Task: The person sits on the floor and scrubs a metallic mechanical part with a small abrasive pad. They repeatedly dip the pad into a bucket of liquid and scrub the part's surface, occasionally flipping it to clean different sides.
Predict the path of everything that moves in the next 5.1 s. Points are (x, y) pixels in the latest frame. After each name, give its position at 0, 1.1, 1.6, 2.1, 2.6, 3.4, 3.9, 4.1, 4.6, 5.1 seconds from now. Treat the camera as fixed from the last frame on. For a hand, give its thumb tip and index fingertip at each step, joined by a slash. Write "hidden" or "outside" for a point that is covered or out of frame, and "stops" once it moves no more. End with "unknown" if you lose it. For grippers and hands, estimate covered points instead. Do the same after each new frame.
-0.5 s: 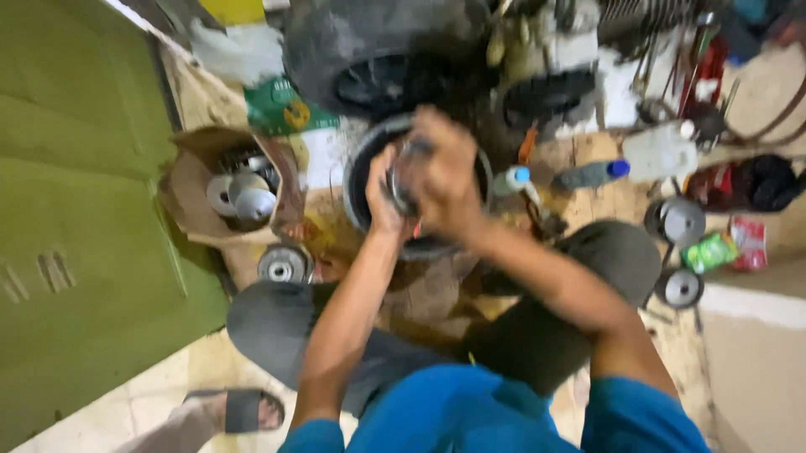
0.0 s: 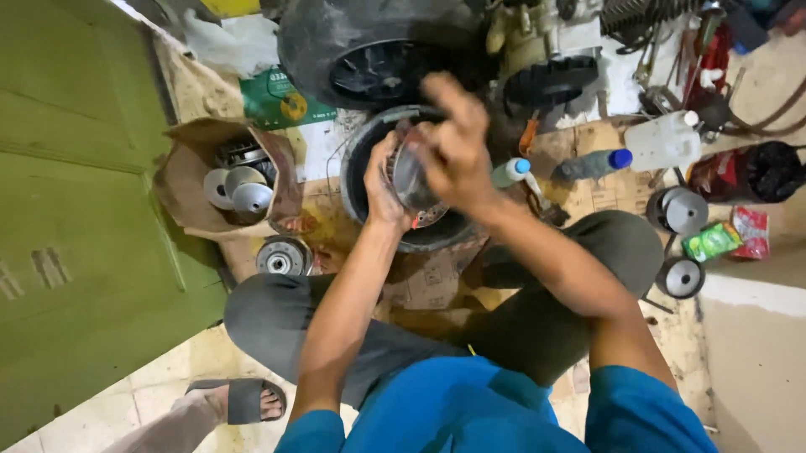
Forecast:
round metal pulley disc: (414, 171) (406, 163) (404, 156) (416, 166) (407, 167) stops
small reddish-brown abrasive pad: (408, 132) (404, 159) (403, 146) (423, 118) (400, 171) (420, 142) (425, 146) (429, 138) (415, 132) (415, 147)
left hand: (388, 136)/(413, 127) (377, 132)/(400, 123) (372, 120)/(397, 134) (385, 133)/(407, 126) (383, 147)/(402, 140) (380, 138)/(409, 120) (380, 143)/(407, 125) (379, 143)/(407, 126) (392, 139)/(417, 126) (386, 138)/(413, 131)
right hand: (413, 139)/(422, 140) (399, 171)/(411, 158) (405, 160)/(410, 151) (425, 121)/(429, 121) (394, 168)/(411, 169) (418, 150)/(426, 149) (418, 154)/(426, 148) (421, 148)/(430, 149) (413, 142)/(426, 135) (408, 156)/(421, 157)

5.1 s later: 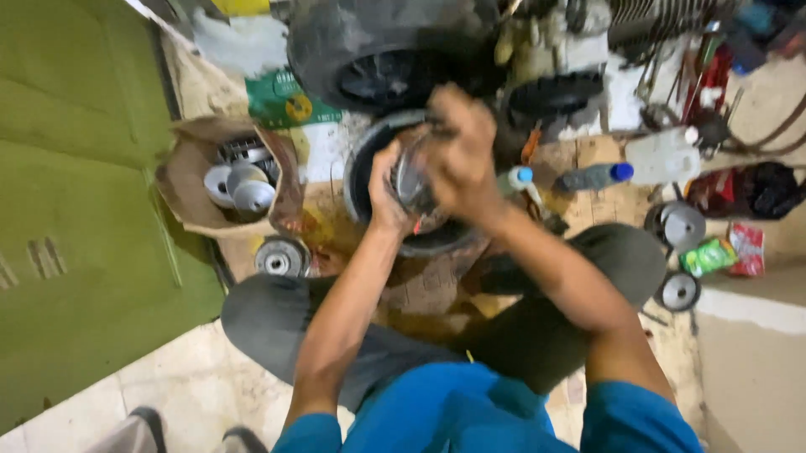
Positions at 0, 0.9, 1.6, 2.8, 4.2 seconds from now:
small reddish-brown abrasive pad: (422, 148) (426, 130) (431, 162) (411, 188) (440, 127)
left hand: (392, 139)/(419, 133) (402, 152)/(419, 130) (388, 147)/(423, 135) (387, 147)/(413, 132) (375, 142)/(398, 126)
right hand: (415, 157)/(428, 158) (431, 139)/(440, 147) (432, 165)/(440, 158) (406, 186)/(414, 177) (441, 130)/(447, 128)

